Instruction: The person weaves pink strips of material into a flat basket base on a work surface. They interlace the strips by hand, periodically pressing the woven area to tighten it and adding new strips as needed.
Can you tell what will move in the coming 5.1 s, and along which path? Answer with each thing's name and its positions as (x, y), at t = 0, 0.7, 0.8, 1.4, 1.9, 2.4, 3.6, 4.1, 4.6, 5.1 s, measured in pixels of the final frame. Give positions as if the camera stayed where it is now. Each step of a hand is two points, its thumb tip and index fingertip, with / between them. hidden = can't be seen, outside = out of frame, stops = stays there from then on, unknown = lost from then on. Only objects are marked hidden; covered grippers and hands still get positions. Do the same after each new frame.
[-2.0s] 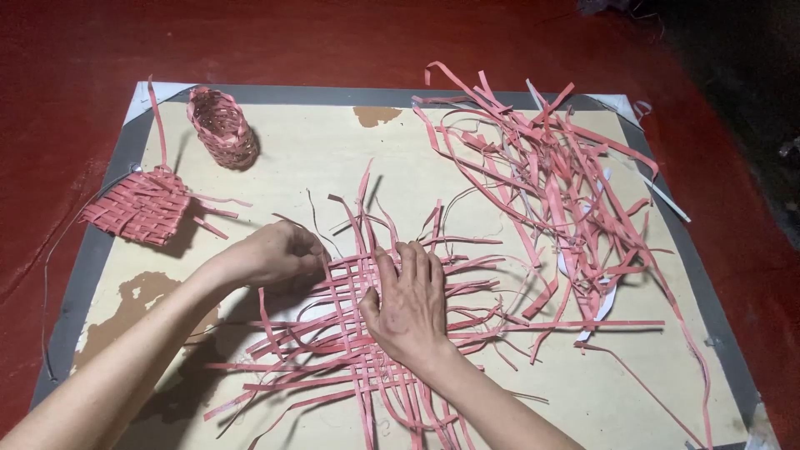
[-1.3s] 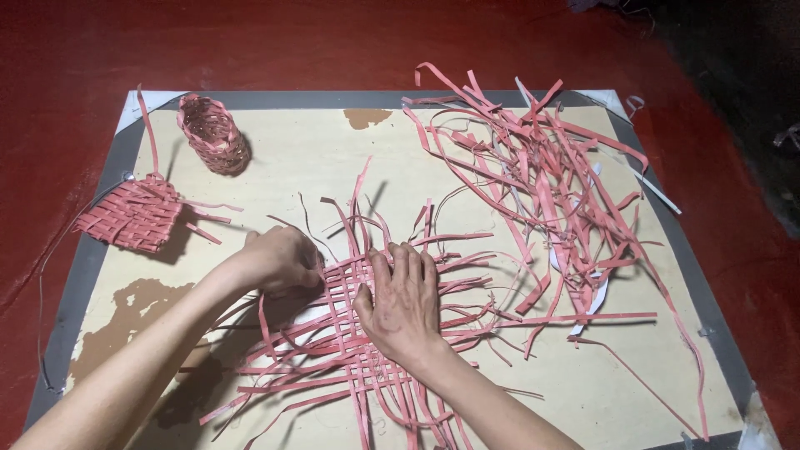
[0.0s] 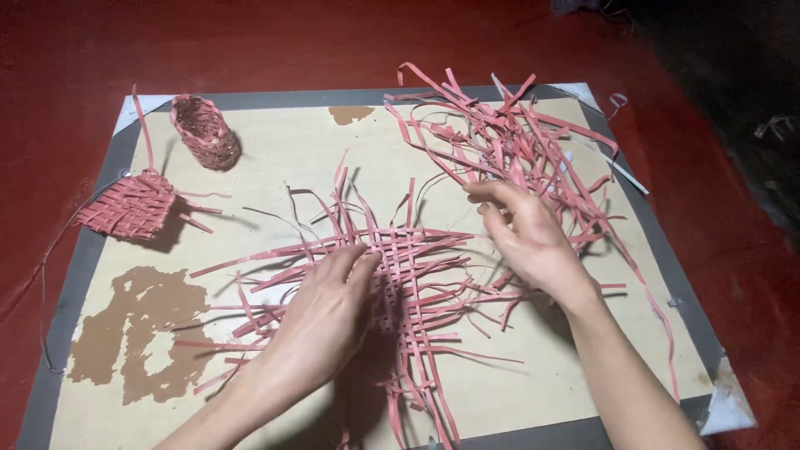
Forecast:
left hand: (368, 293)/(376, 253) (366, 293)/(346, 241) (364, 288)/(348, 239) (365, 284)/(340, 239) (366, 288)/(340, 244) (367, 289)/(349, 244) (388, 284)/(371, 239) stops
right hand: (492, 209)/(466, 191) (389, 263)/(377, 235) (385, 265)/(370, 220) (383, 262)/(363, 225) (393, 274)/(368, 232) (376, 281)/(367, 238) (396, 270)/(387, 224) (400, 278)/(386, 228) (402, 268)/(390, 243) (403, 277)/(386, 249)

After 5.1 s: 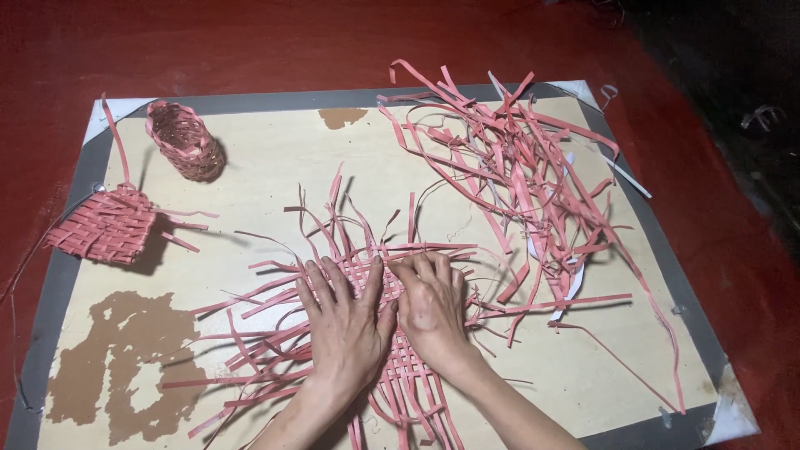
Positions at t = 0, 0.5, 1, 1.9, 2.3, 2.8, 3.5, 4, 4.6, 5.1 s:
left hand: (396, 305)/(379, 255) (397, 303)/(381, 257) (393, 305)/(379, 256) (398, 307)/(384, 259) (398, 305)/(383, 257) (398, 305)/(384, 257) (378, 290)/(358, 252) (369, 286)/(354, 249) (369, 288)/(351, 249) (365, 297)/(352, 254)
right hand: (409, 295)/(390, 265) (424, 286)/(417, 256) (406, 305)/(406, 263) (435, 300)/(403, 272) (421, 315)/(403, 272) (423, 314)/(407, 275) (405, 286)/(391, 264) (387, 293)/(367, 248) (385, 283)/(364, 246) (388, 284)/(366, 250)

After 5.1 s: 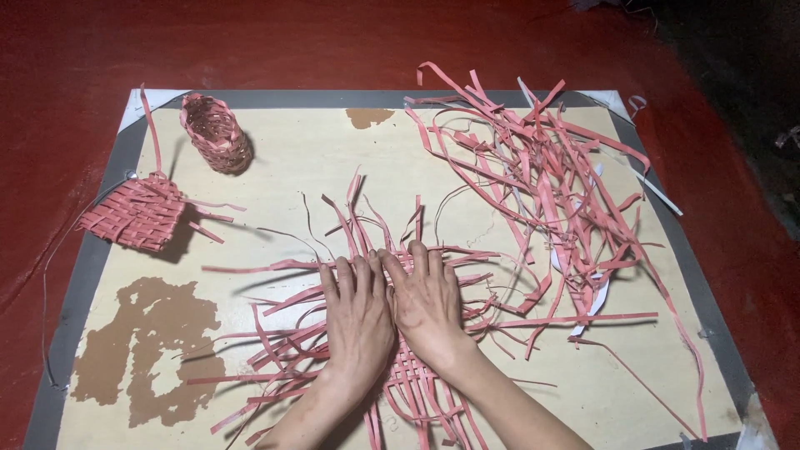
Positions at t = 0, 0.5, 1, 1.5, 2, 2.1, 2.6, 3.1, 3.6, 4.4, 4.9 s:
left hand: (384, 298)/(373, 255) (374, 302)/(373, 257) (322, 309)/(327, 274) (320, 355)/(335, 290) (201, 334)/(215, 328) (234, 327)/(248, 315) (284, 303)/(279, 263) (297, 289)/(289, 260) (303, 292)/(302, 299) (302, 284)/(306, 279) (302, 294)/(310, 297)
right hand: (407, 287)/(387, 251) (405, 290)/(387, 254) (411, 300)/(383, 252) (418, 299)/(385, 250) (421, 308)/(385, 252) (420, 307)/(386, 251) (406, 300)/(387, 260) (400, 297)/(377, 260) (339, 313)/(330, 268) (335, 316)/(341, 265) (339, 315)/(343, 275)

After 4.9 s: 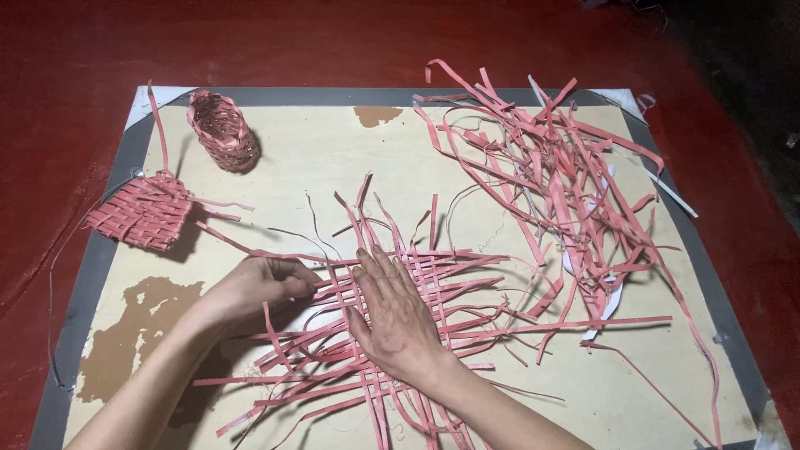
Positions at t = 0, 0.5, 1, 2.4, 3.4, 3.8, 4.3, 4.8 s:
left hand: (311, 288)/(319, 291) (297, 260)/(309, 262) (302, 289)/(305, 291) (337, 303)/(333, 306) (340, 291)/(359, 267) (337, 292)/(354, 275) (340, 286)/(367, 273) (337, 288)/(375, 268)
right hand: (348, 310)/(352, 270) (348, 310)/(348, 261) (347, 308)/(349, 263) (359, 321)/(347, 263) (417, 281)/(406, 245) (413, 288)/(392, 250) (417, 288)/(392, 254) (416, 287)/(394, 259)

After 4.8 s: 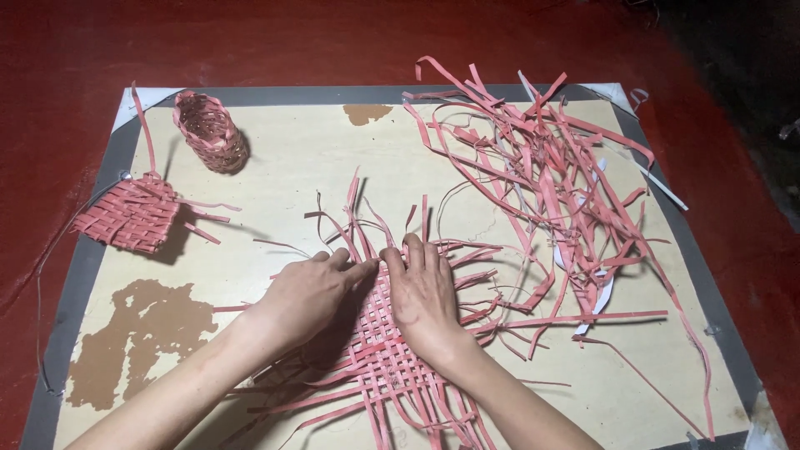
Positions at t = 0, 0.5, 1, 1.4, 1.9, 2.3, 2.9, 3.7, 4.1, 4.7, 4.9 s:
left hand: (330, 287)/(367, 266) (360, 269)/(366, 261) (346, 320)/(359, 270) (346, 316)/(358, 269) (341, 310)/(365, 273) (349, 300)/(371, 269) (338, 307)/(366, 261) (337, 318)/(365, 265) (338, 317)/(365, 263) (338, 309)/(365, 262) (348, 312)/(374, 252)
right hand: (408, 285)/(386, 257) (400, 286)/(385, 257) (398, 286)/(386, 260) (398, 285)/(386, 262) (425, 282)/(409, 233) (438, 277)/(415, 241) (428, 298)/(420, 249) (445, 307)/(406, 254) (441, 312)/(410, 255) (438, 307)/(407, 256) (444, 300)/(410, 250)

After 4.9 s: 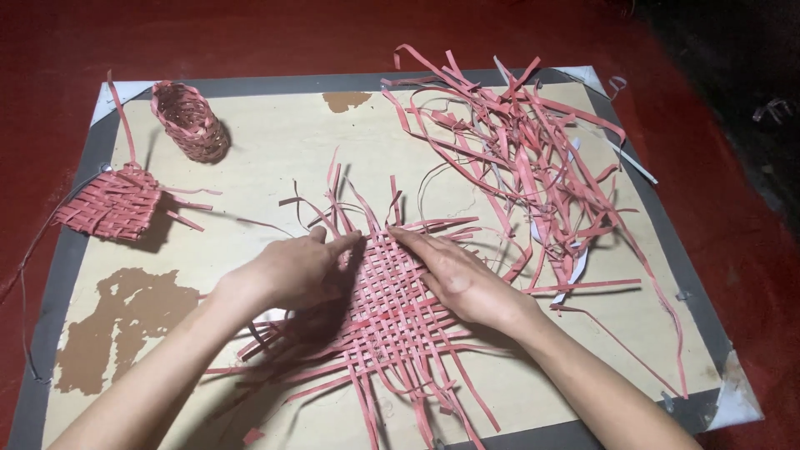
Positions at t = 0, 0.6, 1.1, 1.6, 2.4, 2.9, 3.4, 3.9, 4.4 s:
flat pink woven basket base: (372, 301) (368, 306) (321, 309) (271, 353) (305, 311) (303, 306) stops
left hand: (333, 293)/(357, 235) (405, 337)/(412, 284) (333, 371)/(348, 308) outside/(284, 423) (328, 260)/(360, 229) (332, 258)/(354, 232) (332, 262)/(354, 230) (329, 266)/(350, 232) (328, 265)/(356, 224)
right hand: (426, 275)/(391, 229) (533, 270)/(507, 242) (545, 275)/(536, 250) (419, 333)/(397, 302) (354, 358)/(360, 310) (346, 363)/(351, 327) (348, 358)/(351, 328) (351, 358)/(348, 329) (355, 371)/(349, 324)

